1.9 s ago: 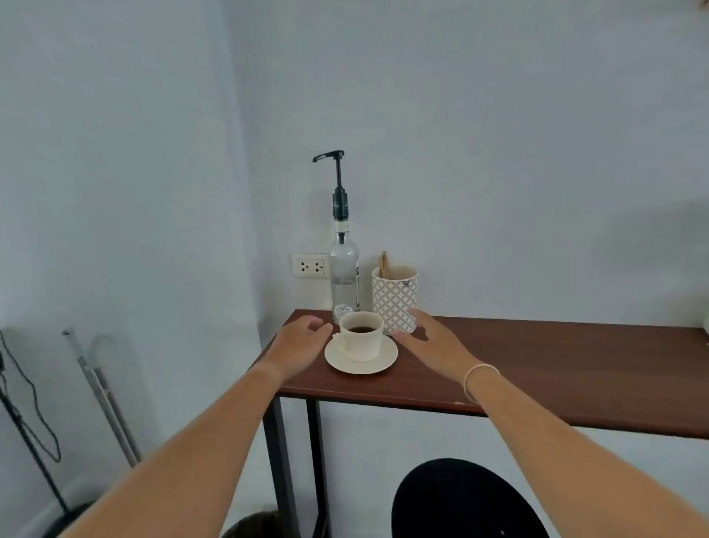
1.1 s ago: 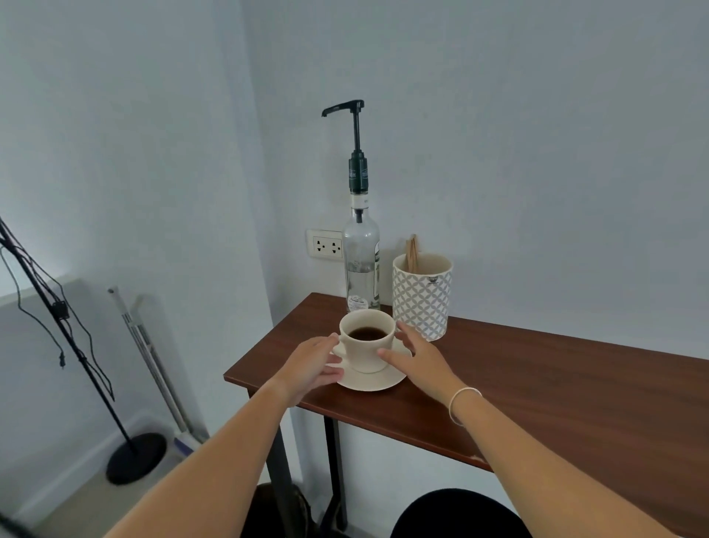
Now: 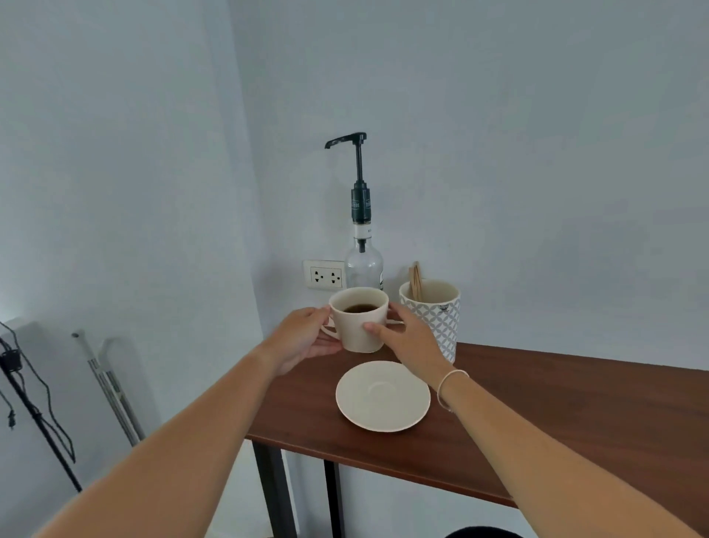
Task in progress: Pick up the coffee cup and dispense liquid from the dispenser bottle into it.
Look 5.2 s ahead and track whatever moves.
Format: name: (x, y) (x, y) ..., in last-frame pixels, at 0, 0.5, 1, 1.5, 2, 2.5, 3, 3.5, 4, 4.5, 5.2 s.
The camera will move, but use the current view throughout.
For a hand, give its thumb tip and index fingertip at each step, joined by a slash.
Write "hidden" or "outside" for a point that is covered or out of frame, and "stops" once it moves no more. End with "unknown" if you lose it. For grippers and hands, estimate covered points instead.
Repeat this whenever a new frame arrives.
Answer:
cream coffee cup: (359, 319) (322, 239) (313, 194) (320, 183) (321, 175) (320, 177) (320, 179) (319, 180) (320, 181) stops
left hand: (330, 307)/(333, 325) (293, 222)/(287, 237) (285, 185)/(278, 192) (295, 171)/(289, 180) (295, 163)/(289, 171) (293, 163)/(287, 171) (294, 165)/(286, 174) (293, 167)/(287, 176) (295, 169)/(289, 178) stops
right hand: (364, 324)/(372, 303) (324, 235)/(341, 223) (353, 147)/(354, 162) (345, 133)/(346, 152) (347, 132)/(345, 143) (348, 136)/(349, 146) (348, 137)/(350, 149) (348, 138)/(350, 151) (348, 141)/(352, 153) (349, 140)/(349, 153) (349, 135)/(349, 148)

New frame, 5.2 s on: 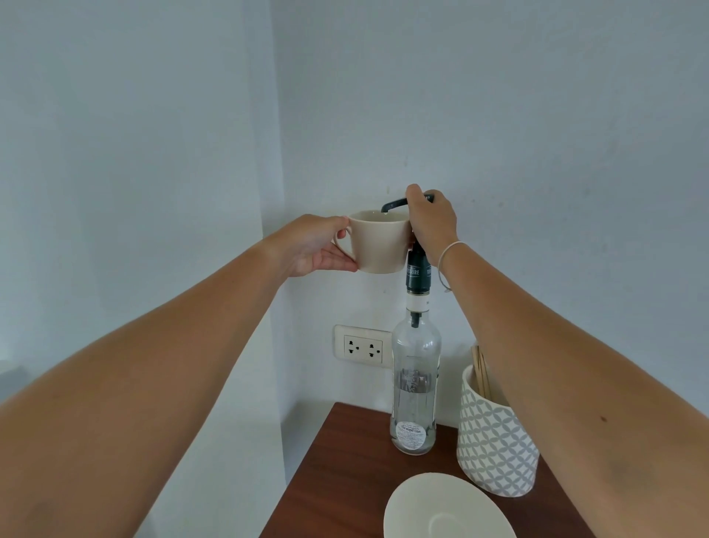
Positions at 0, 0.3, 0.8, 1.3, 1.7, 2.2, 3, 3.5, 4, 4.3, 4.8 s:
cream coffee cup: (380, 242) (377, 242) (376, 244) (377, 245) (377, 249) (378, 251) (381, 239) (391, 241) (398, 267) (407, 302) (425, 376)
black dispenser pump head: (405, 202) (404, 203) (403, 205) (403, 208) (403, 211) (403, 217) (405, 195) stops
left hand: (349, 225)/(343, 236) (347, 226)/(340, 237) (347, 228)/(339, 239) (346, 230)/(340, 241) (347, 233)/(341, 244) (348, 236)/(342, 246) (350, 222)/(342, 234) (358, 225)/(349, 235) (362, 248)/(355, 263) (371, 284)/(363, 300) (390, 354)/(384, 376)
right hand: (411, 189)/(411, 205) (410, 191)/(413, 206) (409, 194)/(414, 210) (409, 196)/(416, 212) (410, 200)/(417, 216) (410, 205)/(422, 218) (403, 186)/(401, 211) (426, 191)/(418, 227) (425, 255)/(414, 244) (423, 310)/(420, 284) (437, 395)/(443, 357)

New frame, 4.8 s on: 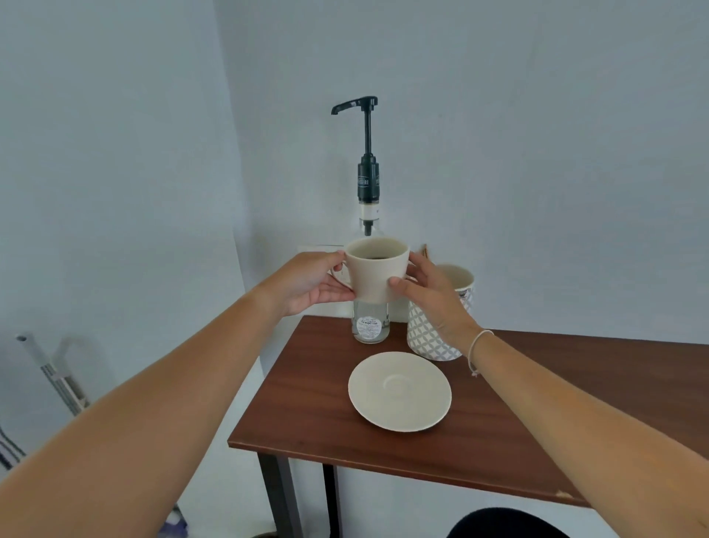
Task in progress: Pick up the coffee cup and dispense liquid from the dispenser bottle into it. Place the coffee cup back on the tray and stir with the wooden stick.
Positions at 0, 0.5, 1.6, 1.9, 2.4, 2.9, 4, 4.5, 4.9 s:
cream coffee cup: (377, 268) (390, 331) (397, 369) stops
wooden stir stick: hidden hidden hidden hidden hidden hidden (436, 231) (394, 268) (394, 317)
left hand: (346, 253)/(342, 269) (361, 316)/(361, 333) (365, 355)/(368, 370) (367, 357)/(370, 369) (366, 357)/(367, 375) (363, 360)/(371, 372) stops
right hand: (386, 281)/(392, 255) (400, 347)/(409, 316) (406, 389)/(418, 347) (404, 390)/(417, 347) (427, 362)/(429, 336) (439, 258)/(430, 264) (436, 217)/(438, 220) (394, 243)/(395, 199) (387, 287)/(384, 269)

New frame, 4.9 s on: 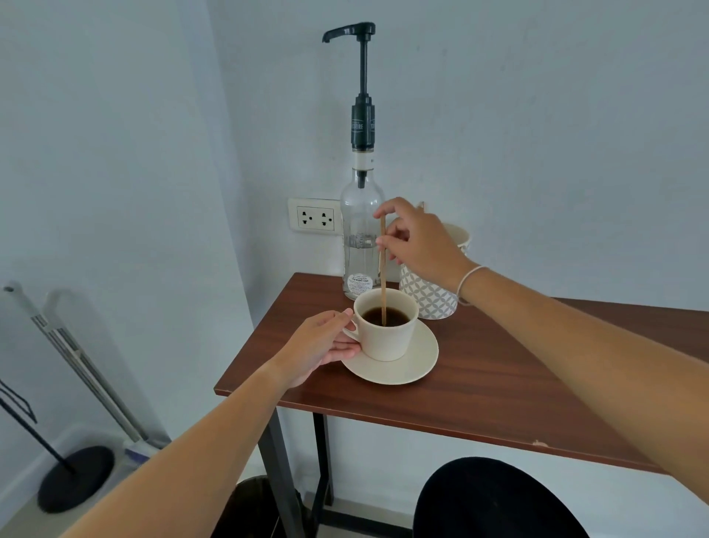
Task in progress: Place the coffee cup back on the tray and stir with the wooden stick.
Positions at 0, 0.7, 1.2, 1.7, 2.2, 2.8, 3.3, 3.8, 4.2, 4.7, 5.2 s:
wooden stir stick: (383, 270) (392, 273) (386, 276) (375, 270) (394, 276) (379, 267) (385, 278) (375, 277) (373, 276) (380, 264) (395, 278)
right hand: (378, 239)/(375, 219) (387, 243)/(390, 238) (378, 248)/(383, 241) (369, 240)/(375, 237) (381, 243)/(383, 241) (369, 234)/(372, 234) (369, 244)/(371, 243) (365, 245)/(368, 245) (364, 242)/(367, 240) (372, 232)/(373, 232) (384, 234)/(383, 236)

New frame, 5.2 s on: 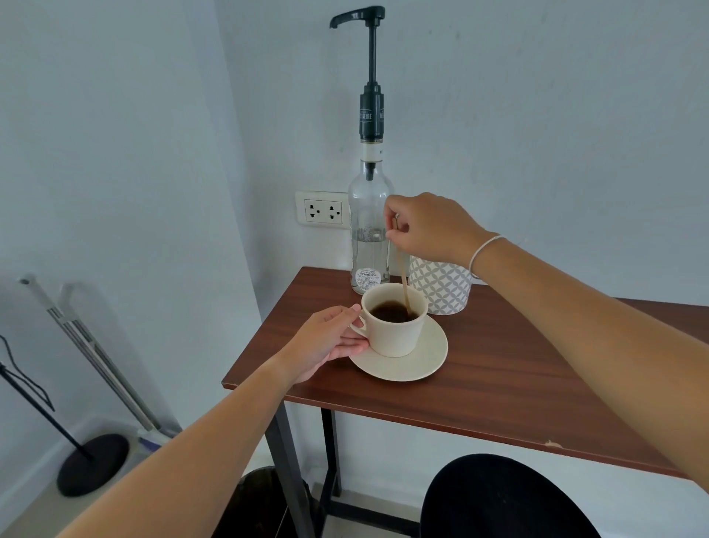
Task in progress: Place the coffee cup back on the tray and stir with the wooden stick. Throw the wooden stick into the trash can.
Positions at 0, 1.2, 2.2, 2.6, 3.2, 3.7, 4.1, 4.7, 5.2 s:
wooden stir stick: (403, 273) (442, 282) (458, 293) (430, 290) (236, 291) (191, 325) (202, 345) (205, 393) (204, 400)
left hand: (359, 308)/(366, 324) (359, 308)/(367, 324) (337, 308)/(336, 312) (274, 316)/(275, 304) (179, 276)/(189, 244) (186, 252)/(209, 226) (189, 252)/(211, 230) (194, 254)/(215, 235) (194, 254)/(217, 235)
right hand: (393, 227)/(392, 229) (490, 239)/(490, 238) (521, 272)/(526, 274) (501, 279)/(494, 286) (274, 254)/(273, 255) (207, 294)/(212, 296) (213, 317)/(219, 321) (216, 362)/(224, 366) (213, 372)/(222, 376)

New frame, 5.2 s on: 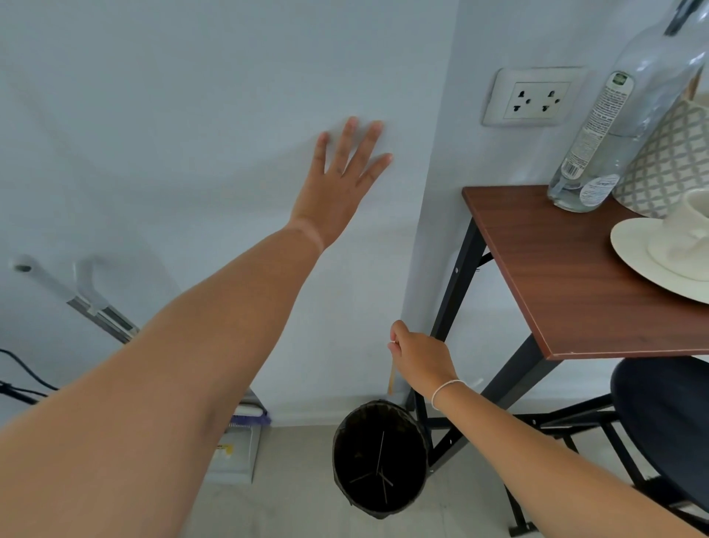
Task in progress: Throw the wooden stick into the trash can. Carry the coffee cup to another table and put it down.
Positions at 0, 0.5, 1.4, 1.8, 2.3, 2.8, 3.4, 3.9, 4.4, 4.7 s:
cream coffee cup: (686, 235) (686, 235) (686, 235) (686, 235) (686, 235) (686, 235) (681, 231) (694, 238) (696, 283) outside
cream saucer: (670, 261) (670, 261) (670, 261) (670, 261) (670, 261) (672, 267) (662, 265) (673, 276) (672, 322) (689, 490)
left hand: (348, 186)/(395, 151) (343, 186)/(393, 153) (408, 208)/(414, 147) (557, 229)/(521, 183) (647, 262)/(587, 256) (649, 265)/(611, 262) (665, 278)/(632, 262) (683, 292)/(649, 270) (697, 365)/(650, 331) outside
right hand: (392, 336)/(397, 337) (390, 331)/(395, 328) (597, 172)/(596, 180) outside outside outside (707, 255)/(691, 249) outside/(691, 251) outside/(687, 295) outside/(701, 410)

